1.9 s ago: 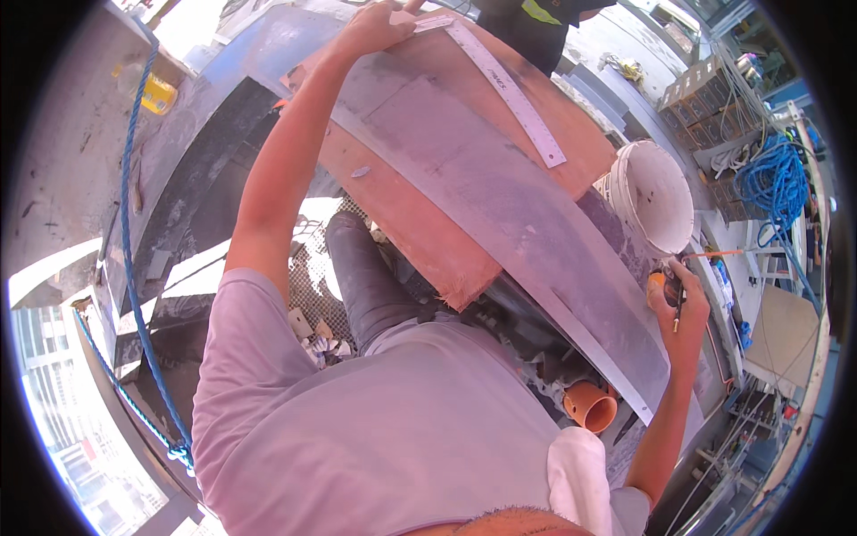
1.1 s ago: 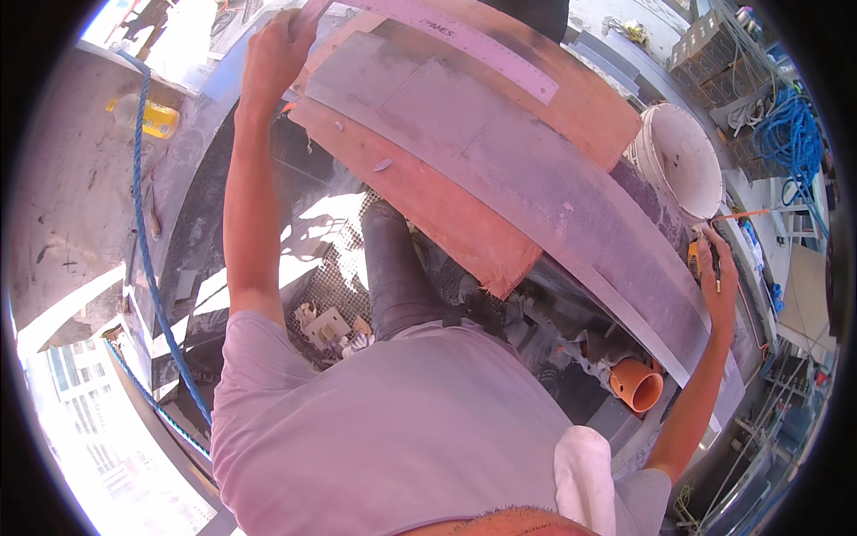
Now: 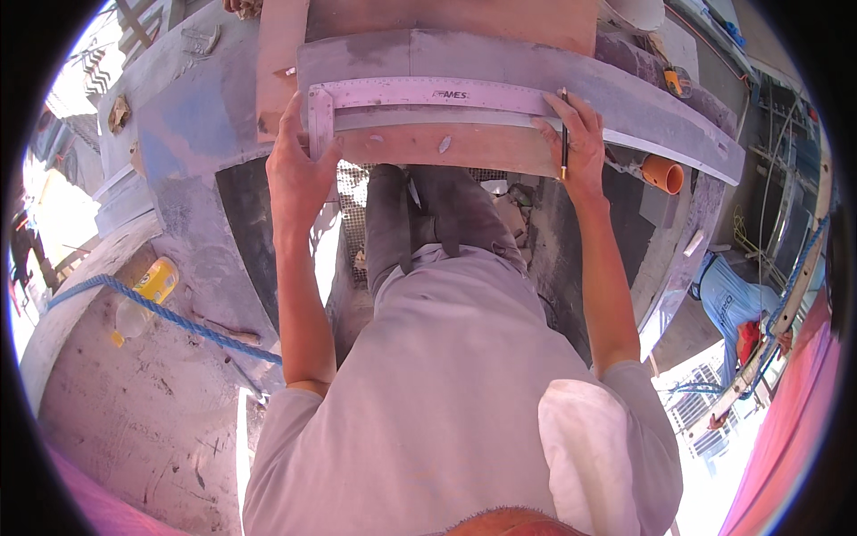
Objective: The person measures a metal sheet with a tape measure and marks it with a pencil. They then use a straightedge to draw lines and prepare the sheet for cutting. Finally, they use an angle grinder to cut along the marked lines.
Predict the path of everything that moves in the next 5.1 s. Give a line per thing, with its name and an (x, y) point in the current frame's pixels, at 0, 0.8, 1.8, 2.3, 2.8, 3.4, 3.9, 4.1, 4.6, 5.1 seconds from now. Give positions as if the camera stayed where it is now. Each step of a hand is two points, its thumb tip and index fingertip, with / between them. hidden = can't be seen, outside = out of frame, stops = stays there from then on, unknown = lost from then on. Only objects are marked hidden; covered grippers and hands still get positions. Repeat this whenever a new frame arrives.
L-shaped metal try square: (422, 92) (431, 101) (427, 100) (435, 98) (448, 96) (438, 96) (436, 96) (434, 95) (435, 98) (419, 97)
left hand: (336, 148)/(301, 98) (375, 123)/(389, 88) (377, 138)/(388, 89) (376, 121)/(388, 82) (353, 111)/(368, 81) (368, 115)/(381, 82) (377, 113)/(386, 82) (374, 120)/(386, 83) (423, 130)/(431, 88) (480, 148)/(495, 106)
right hand: (542, 119)/(549, 95) (546, 124)/(541, 98) (545, 124)/(544, 100) (546, 124)/(545, 99) (520, 140)/(524, 93) (541, 130)/(540, 98) (548, 118)/(541, 91) stops

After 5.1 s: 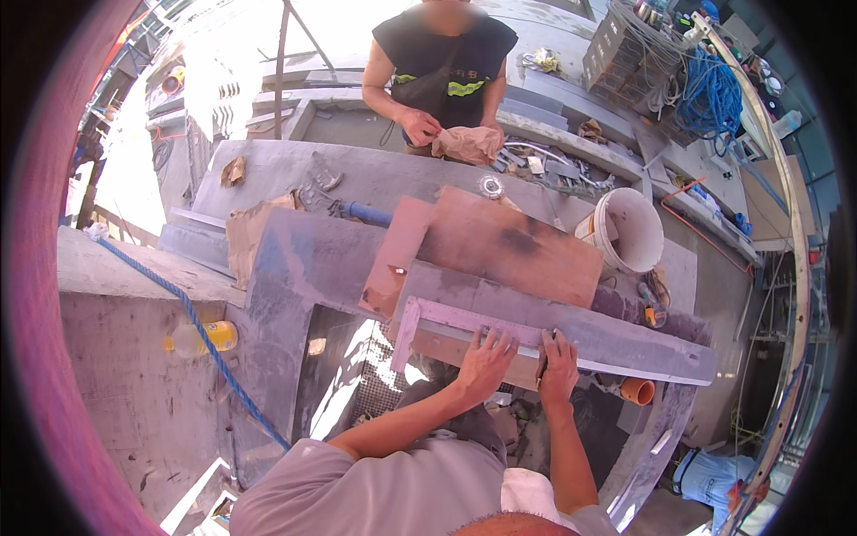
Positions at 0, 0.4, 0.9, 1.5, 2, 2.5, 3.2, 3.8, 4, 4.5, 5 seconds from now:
L-shaped metal try square: (469, 320) (469, 320) (468, 320) (464, 317) (465, 318) (471, 319) (470, 318) (471, 320) (480, 321) (325, 254) (270, 286)
black and yellow pencil: (544, 364) (544, 364) (563, 328) (508, 312) (505, 311) (549, 322) (542, 321) (554, 329) (555, 342) (545, 336) (443, 336)
left hand: (497, 364)/(514, 338) (501, 361)/(515, 337) (500, 358)/(515, 336) (502, 364)/(513, 343) (501, 362)/(514, 343) (500, 364)/(515, 339) (500, 362)/(516, 338) (488, 362)/(508, 338) (433, 337)/(439, 297) (304, 323)/(273, 301) (283, 343)/(255, 342)
right hand: (545, 352)/(546, 335) (545, 350)/(547, 335) (554, 311)/(548, 306) (490, 309)/(485, 309) (489, 311)/(488, 311) (532, 321)/(530, 321) (524, 319)/(521, 320) (543, 318)/(534, 315) (548, 332)/(538, 326) (532, 327)/(527, 321) (443, 333)/(429, 311)

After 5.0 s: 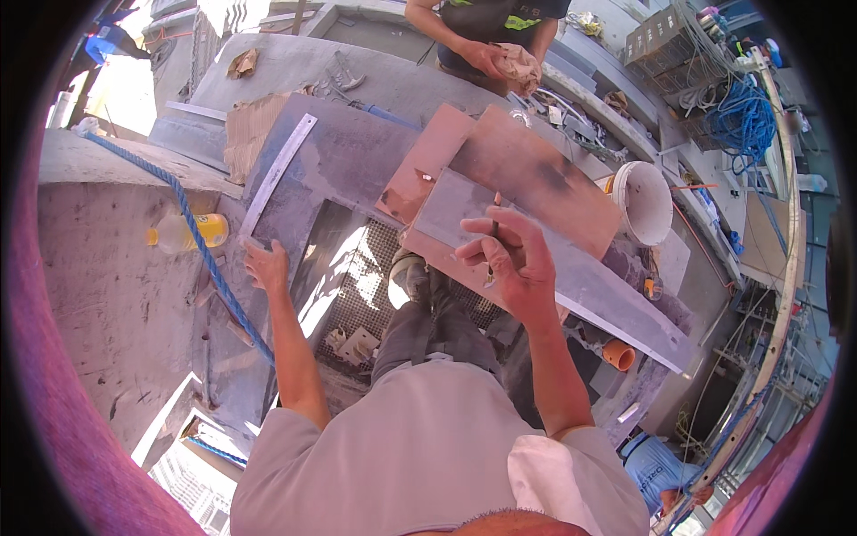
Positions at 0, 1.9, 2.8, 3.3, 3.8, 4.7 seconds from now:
left hand: (275, 245)/(244, 242) (271, 246)/(245, 244) (335, 178)/(321, 156) (337, 147)/(324, 130) (333, 146)/(322, 128) (329, 141)/(318, 122)

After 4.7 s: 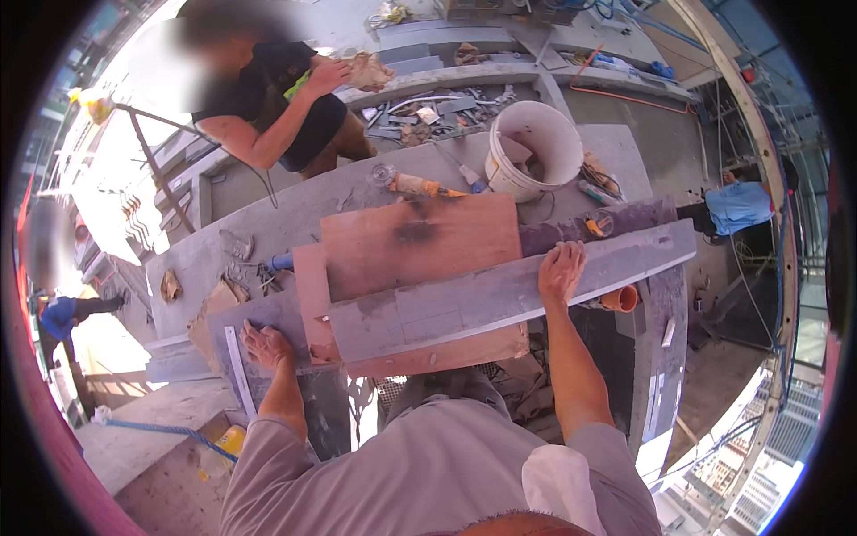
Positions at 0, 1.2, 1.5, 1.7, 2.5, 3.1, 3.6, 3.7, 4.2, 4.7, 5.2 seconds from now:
long gray sheet: (516, 291) (516, 291) (516, 291) (516, 291) (516, 291) (503, 282) (502, 281) (505, 282) (501, 281) (504, 268) (510, 270)
left hand: (262, 330)/(244, 322) (270, 332)/(251, 324) (272, 333)/(251, 325) (271, 333)/(251, 326) (264, 328)/(248, 321) (330, 327)/(322, 315) (350, 320)/(340, 312) (351, 319)/(337, 310) (331, 334)/(319, 318) (310, 350)/(295, 342) (324, 350)/(313, 345)
right hand: (557, 249)/(560, 244) (559, 246)/(562, 241) (560, 246)/(563, 241) (559, 245)/(561, 241) (554, 245)/(560, 240) (566, 242)/(579, 234) (546, 289)/(535, 293) (545, 290)/(531, 294) (545, 288)/(537, 293) (545, 284)/(532, 290) (547, 286)/(534, 298)

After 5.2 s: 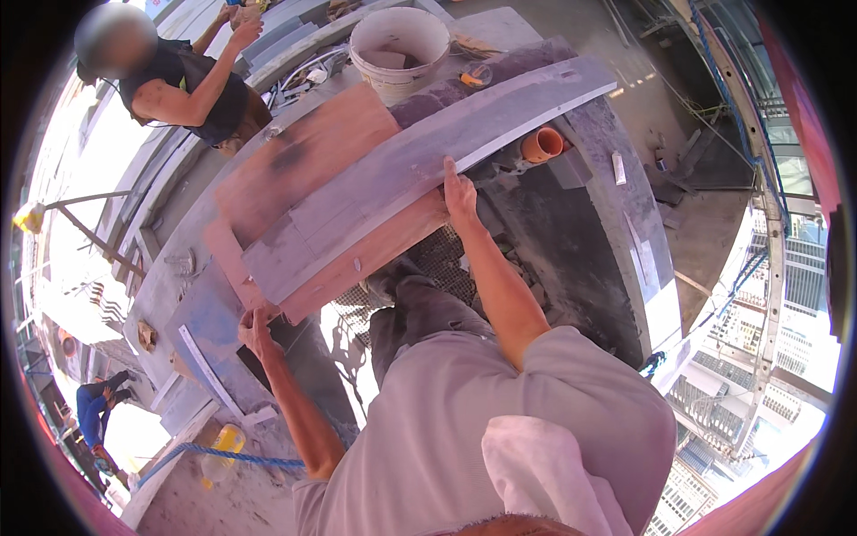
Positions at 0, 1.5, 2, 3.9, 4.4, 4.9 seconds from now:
orange and black tape measure: (475, 76) (396, 76) (261, 413) (267, 439) stops
long gray sheet: (415, 163) (431, 155) (431, 155) (433, 139) (408, 145) (413, 122)
left hand: (258, 307)/(252, 309) (282, 349)/(274, 341) (247, 413)/(249, 403) (291, 211)/(278, 211) (321, 173)/(299, 176) (263, 175)/(243, 181)
right hand: (449, 158)/(448, 181) (394, 83)/(399, 61) (296, 408)/(278, 399) (483, 155)/(470, 163) (543, 141)/(523, 150) (494, 291)/(490, 293)

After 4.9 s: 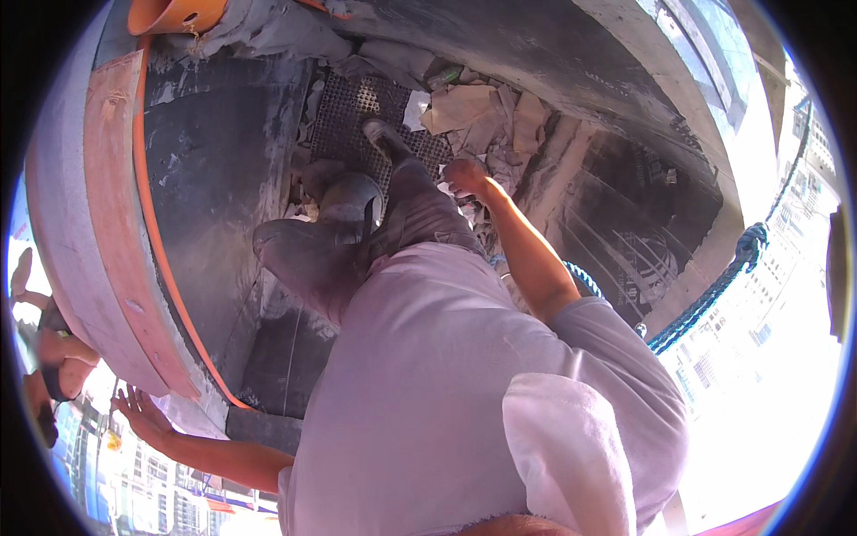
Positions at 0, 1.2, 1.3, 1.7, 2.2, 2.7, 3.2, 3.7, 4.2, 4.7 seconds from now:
orange angle grinder: (111, 313) (111, 313) (111, 313) (111, 313) (111, 313) (111, 313) (111, 313) (111, 277) (133, 218) (112, 348)
left hand: (113, 403)/(119, 393) (153, 401)/(144, 403) (197, 425)/(189, 434) (368, 297)/(360, 305) (272, 441)/(267, 442) (210, 443)/(205, 441) (178, 423)/(175, 421) (125, 362)/(124, 358) (135, 364)/(137, 357) (134, 412)/(134, 413)
right hand: (443, 170)/(441, 171) (334, 122)/(339, 119) (323, 117)/(328, 113) (295, 135)/(298, 129) (240, 440)/(244, 443) (142, 373)/(138, 357) (148, 377)/(148, 369) (110, 265)/(109, 248) (147, 211)/(134, 199) (117, 344)/(107, 339)

